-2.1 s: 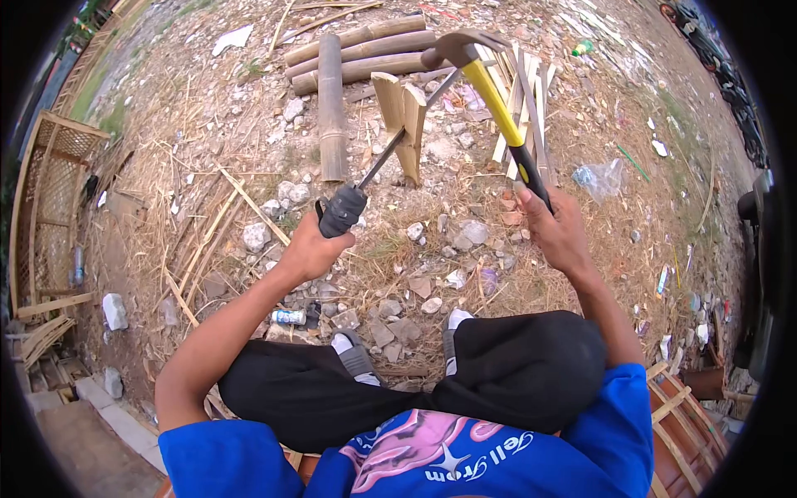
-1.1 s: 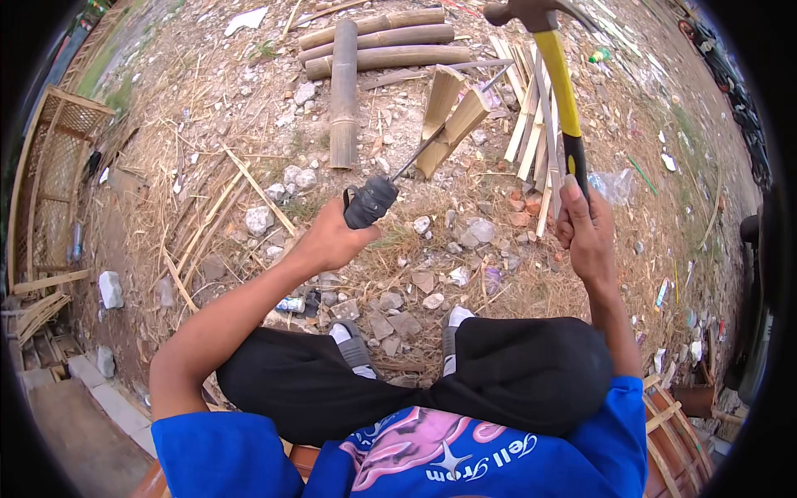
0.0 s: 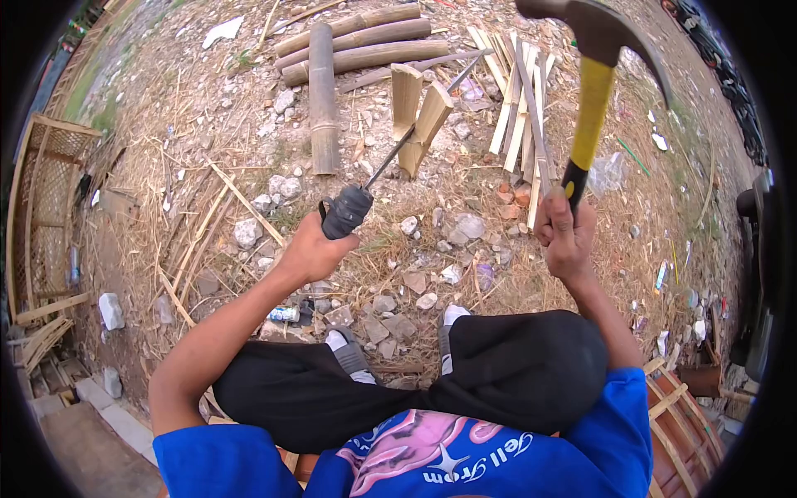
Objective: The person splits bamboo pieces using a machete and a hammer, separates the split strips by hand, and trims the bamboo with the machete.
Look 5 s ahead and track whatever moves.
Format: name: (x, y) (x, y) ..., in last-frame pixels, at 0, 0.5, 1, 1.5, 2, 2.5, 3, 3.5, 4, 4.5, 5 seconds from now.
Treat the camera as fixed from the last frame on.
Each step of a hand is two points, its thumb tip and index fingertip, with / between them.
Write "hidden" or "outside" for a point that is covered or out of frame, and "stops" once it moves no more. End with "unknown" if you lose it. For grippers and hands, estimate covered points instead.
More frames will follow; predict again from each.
claw hammer with yellow and black handle: (590, 115) (490, 134) (485, 166) (519, 142) (466, 210) hidden hidden hidden (464, 208) stops
machete with black wrapped handle: (391, 156) (398, 162) (417, 165) (400, 149) (418, 140) (462, 143) (459, 161) (438, 167) (459, 180) (451, 170) (454, 172)
split bamboo piece: (416, 121) (426, 125) (442, 141) (419, 115) (401, 62) (451, 94) (444, 109) (418, 113) (441, 127) (468, 200) (463, 197)
left hand: (355, 238)/(342, 239) (359, 239)/(348, 238) (362, 245)/(349, 243) (367, 236)/(355, 237) (460, 182)/(447, 195) (432, 193)/(439, 201) (451, 12)/(496, 38) (382, 14)/(426, 57) (433, 59)/(465, 89) (570, 264)/(555, 235) (565, 270)/(554, 235)
right hand: (543, 198)/(534, 222) (514, 207)/(519, 227) (513, 211)/(524, 238) (535, 213)/(527, 233) (489, 236)/(501, 232) (480, 172)/(451, 183) (478, 233)/(465, 197) (452, 225)/(453, 195) (472, 233)/(486, 213) (495, 277)/(501, 258) (493, 280)/(498, 263)

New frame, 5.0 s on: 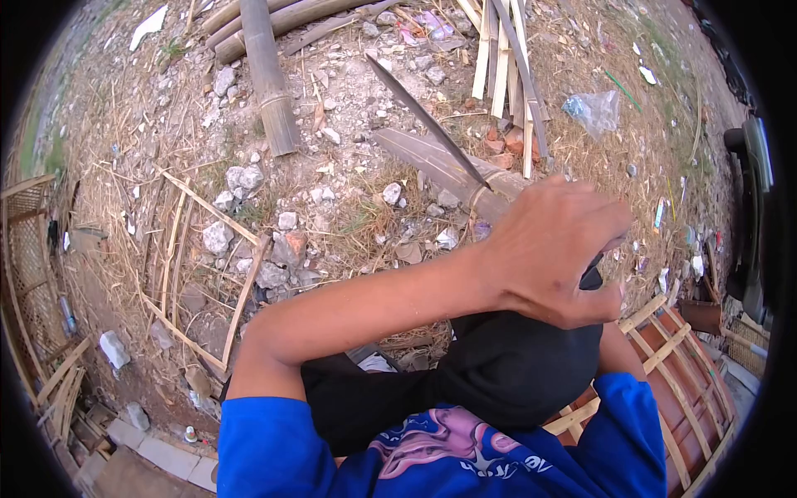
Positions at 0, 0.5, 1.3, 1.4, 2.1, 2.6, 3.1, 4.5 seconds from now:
machete with black wrapped handle: (442, 137) (417, 131) (385, 58) (361, 52) outside outside (459, 23) (450, 42)
split bamboo piece: (463, 178) (375, 78) (350, 24) (325, 27) outside outside (444, 0) (452, 5)
left hand: (607, 296)/(594, 247) outside outside outside/(274, 489) (284, 457)/(295, 420) (273, 469)/(287, 428) (262, 402)/(282, 375) (371, 377)/(337, 320)
right hand: (504, 264)/(507, 241) (430, 191)/(439, 172) (399, 115)/(403, 94) (385, 112)/(389, 91) outside/(491, 8) (435, 51)/(438, 40) (444, 68)/(453, 61) (462, 104)/(469, 92)

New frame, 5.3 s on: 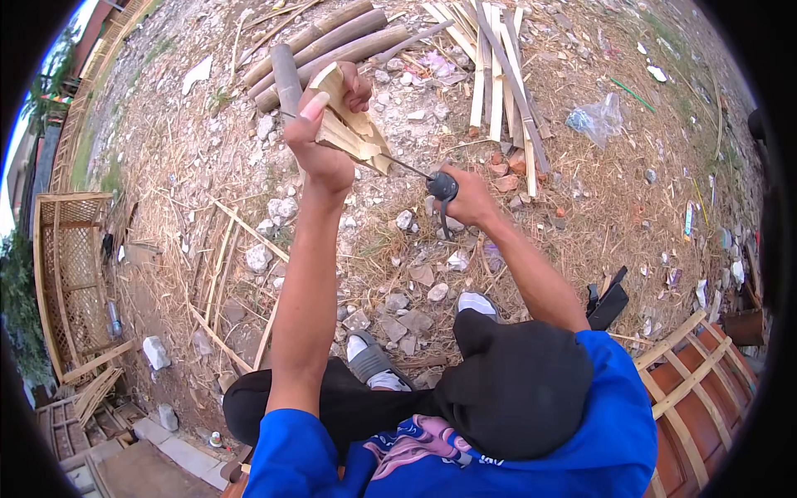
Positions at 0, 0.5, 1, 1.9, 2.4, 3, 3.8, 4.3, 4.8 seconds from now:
machete with black wrapped handle: (405, 167) (391, 181) (415, 186) (393, 156) (390, 174) (385, 178) (384, 180) (400, 183) (378, 140)
split bamboo piece: (351, 127) (331, 149) (362, 161) (346, 86) (312, 131) (319, 141) (316, 157) (343, 158) (356, 100)
left hand: (310, 101)/(355, 86) (275, 154)/(321, 104) (340, 171)/(362, 119) (285, 94)/(322, 64) (231, 118)/(290, 83) (244, 143)/(302, 104) (260, 171)/(293, 121) (289, 170)/(345, 127) (147, 81)/(217, 27)
right hand: (438, 205)/(438, 187) (415, 216)/(423, 196) (451, 223)/(453, 206) (430, 195)/(430, 182) (412, 215)/(414, 194) (412, 225)/(418, 205) (419, 215)/(422, 196) (434, 223)/(436, 207) (414, 210)/(418, 186)

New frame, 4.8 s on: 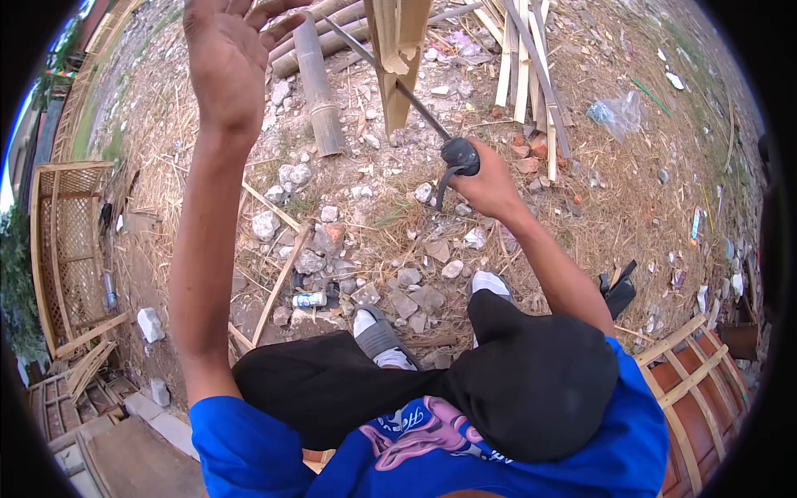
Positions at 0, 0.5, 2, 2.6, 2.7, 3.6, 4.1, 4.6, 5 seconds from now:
machete with black wrapped handle: (415, 102) (317, 86) (325, 126) (327, 126) (328, 129) (347, 149) (348, 151) (349, 154) (367, 165)
split bamboo piece: (396, 60) (310, 47) (320, 82) (276, 99) (274, 99) (308, 127) (314, 135) (327, 143) (303, 154)
left hand: outside (390, 393)/(388, 350) (292, 369)/(269, 297) (217, 44)/(208, 30) (209, 44)/(203, 32) (313, 354)/(317, 350) (313, 343)/(316, 340) (318, 375)/(319, 369) (308, 375)/(309, 369)
right hand: (448, 176)/(452, 153) (354, 144)/(358, 128) (371, 154)/(388, 129) (368, 159)/(376, 138) (368, 165)/(370, 148) (388, 190)/(391, 171) (393, 191)/(393, 173) (396, 197)/(397, 181) (406, 203)/(405, 189)

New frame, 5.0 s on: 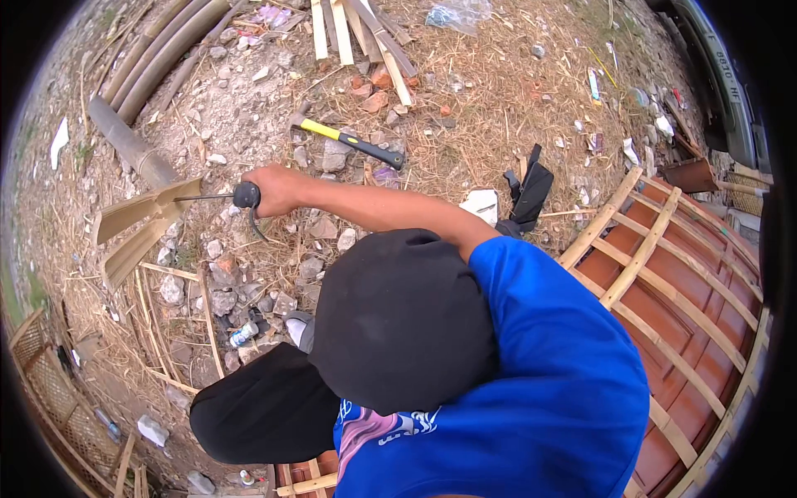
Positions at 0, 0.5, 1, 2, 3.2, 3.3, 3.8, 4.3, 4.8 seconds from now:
machete with black wrapped handle: (205, 197) (180, 186) (196, 227) (177, 253) (189, 263) (185, 268) (184, 260) (161, 237) (137, 245)
split bamboo piece: (147, 224) (149, 153) (112, 283) (132, 222) (149, 237) (145, 239) (141, 222) (129, 156) (78, 181)
left hand: (279, 403)/(278, 397) (152, 471)/(134, 460) unknown
right hand: (258, 211)/(252, 197) (249, 219)/(237, 193) (259, 255)/(251, 223) (241, 279)/(231, 264) (249, 295)/(245, 281) (240, 298)/(234, 284) (235, 291)/(229, 278) (214, 292)/(209, 279) (197, 290)/(190, 275)

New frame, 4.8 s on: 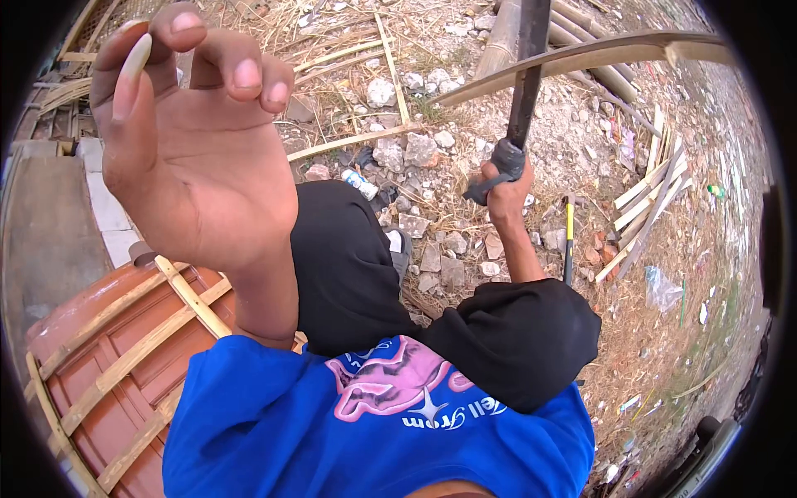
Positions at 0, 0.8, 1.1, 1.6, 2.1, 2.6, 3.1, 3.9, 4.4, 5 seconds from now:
machete with black wrapped handle: (524, 97) (536, 103) (466, 128) (454, 144) (490, 135) (540, 203) (537, 207) (529, 210) (530, 228) (526, 215)
split bamboo piece: (598, 52) (596, 78) (506, 56) (464, 69) (506, 60) (573, 94) (593, 120) (561, 113) (591, 68) (625, 111)
left hand: (105, 131)/(135, 38) (99, 113)/(137, 34) (103, 120)/(142, 25) (110, 97)/(154, 16) unknown
right hand: (483, 161)/(496, 153) (485, 165)/(494, 164) (457, 189)/(465, 180) (453, 203)/(459, 196) (484, 198)/(493, 187) (529, 231)/(539, 218) (527, 238)/(538, 227) (529, 243)/(534, 232) (523, 244)/(531, 236) (511, 272)/(528, 263)

